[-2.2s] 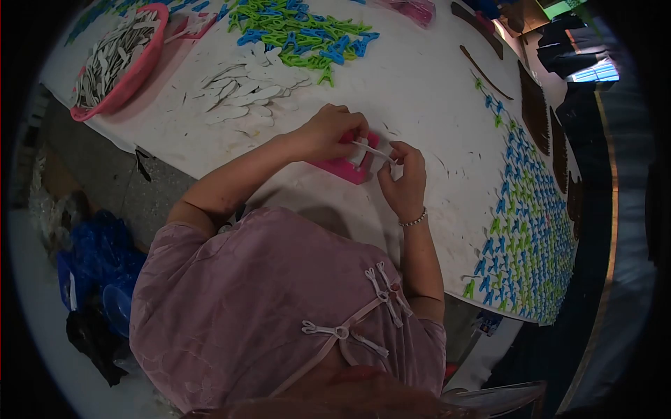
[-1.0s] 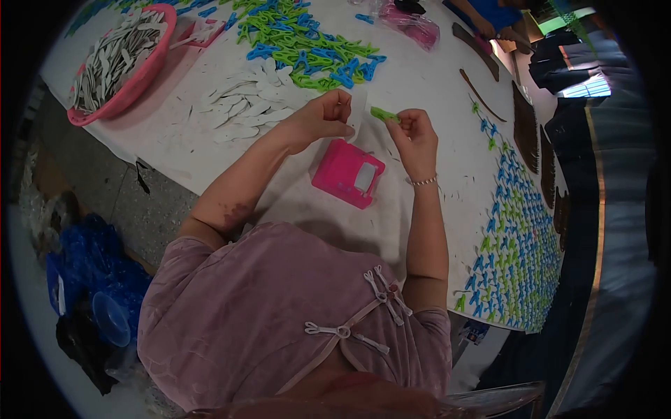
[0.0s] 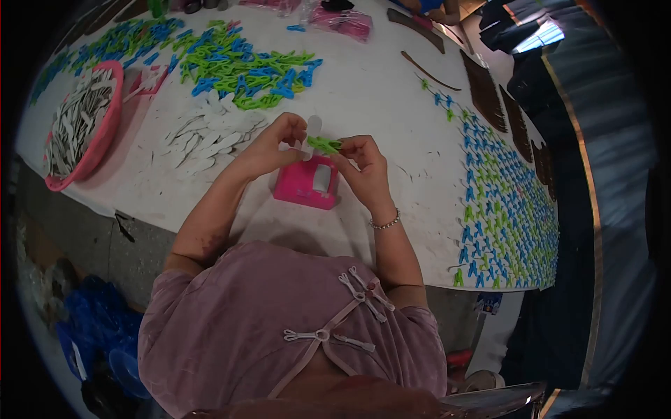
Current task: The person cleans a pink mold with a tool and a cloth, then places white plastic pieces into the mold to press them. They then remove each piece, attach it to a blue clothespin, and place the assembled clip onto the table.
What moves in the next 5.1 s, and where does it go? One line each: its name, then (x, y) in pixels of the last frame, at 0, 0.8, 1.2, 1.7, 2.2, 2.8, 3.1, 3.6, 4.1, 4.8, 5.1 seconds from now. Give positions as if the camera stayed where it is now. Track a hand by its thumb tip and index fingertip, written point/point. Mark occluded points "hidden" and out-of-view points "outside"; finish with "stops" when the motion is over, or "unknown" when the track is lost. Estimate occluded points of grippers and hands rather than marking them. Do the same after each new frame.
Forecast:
white flat plastic piece: (311, 136) (448, 126) (449, 125) (452, 126) (455, 127) hidden hidden hidden hidden hidden hidden
green clothespin: (324, 146) (449, 131) stops
white flat plastic piece: hidden hidden hidden hidden (215, 135) (332, 146) (322, 156) (317, 165) (308, 168) (338, 175) (345, 168)
left hand: (303, 160)/(307, 134) (234, 146)/(236, 130) (231, 144)/(231, 129) (225, 141)/(224, 128) (223, 127)/(218, 113) (323, 123)/(330, 121) (314, 137)/(322, 133) (300, 157)/(304, 151) (294, 167)/(297, 162) (311, 173)/(313, 168) (319, 178)/(324, 171)
right hand: (336, 156)/(345, 144) (451, 132)/(450, 133) (454, 131)/(449, 131) (453, 133)/(445, 133) (437, 134)/(437, 134) (346, 157)/(340, 153) (335, 171)/(332, 163) (330, 175)/(329, 168) (331, 178)/(329, 171) (352, 182)/(350, 174) (350, 172)/(354, 157)

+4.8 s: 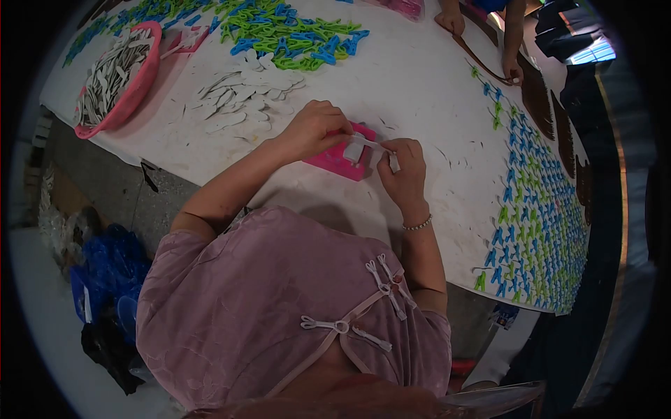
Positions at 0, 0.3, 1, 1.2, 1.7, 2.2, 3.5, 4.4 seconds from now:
white flat plastic piece: (371, 145) (378, 137) (350, 133) (354, 139) (359, 144) (375, 141) (335, 94) (380, 101)
blue clothespin: hidden hidden hidden hidden hidden hidden (372, 99) (392, 93)
left hand: (343, 138)/(345, 133) (351, 144)/(357, 138) (341, 136)/(346, 119) (336, 139)/(342, 124) (341, 142)/(347, 128) (364, 150)/(370, 135) (334, 114)/(334, 89) (336, 111)/(342, 73)
right hand: (385, 154)/(383, 145) (384, 141)/(389, 126) (357, 147)/(360, 128) (366, 152)/(369, 135) (373, 156)/(376, 137) (388, 146)/(389, 123) (381, 113)/(390, 96) (401, 104)/(405, 98)

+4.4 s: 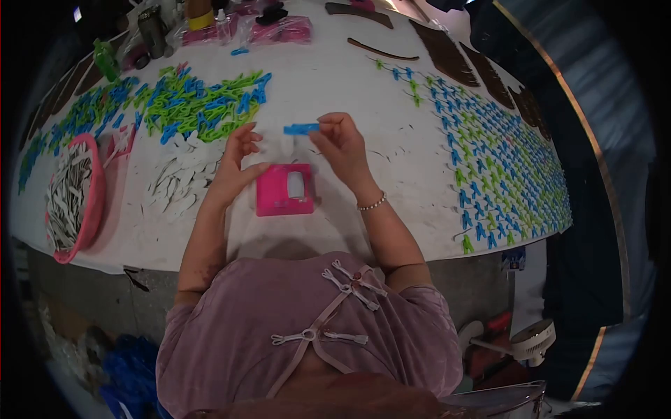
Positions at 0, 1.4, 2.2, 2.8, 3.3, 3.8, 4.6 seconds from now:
blue clothespin: (301, 129) (394, 89) stops
white flat plastic piece: hidden hidden (172, 149) (247, 158) (286, 173) (293, 179) (297, 180)
left hand: (265, 163)/(256, 128) (246, 142)/(244, 137) (172, 139)/(172, 145) (228, 132)/(234, 128) (272, 174)/(275, 165) (274, 182)/(277, 173) (274, 184)/(275, 179)
right hand: (314, 133)/(317, 125) (361, 100)/(362, 98) (339, 146)/(340, 138) (260, 177)/(261, 163) (299, 178)/(294, 171) (305, 182)/(300, 175) (312, 184)/(308, 177)

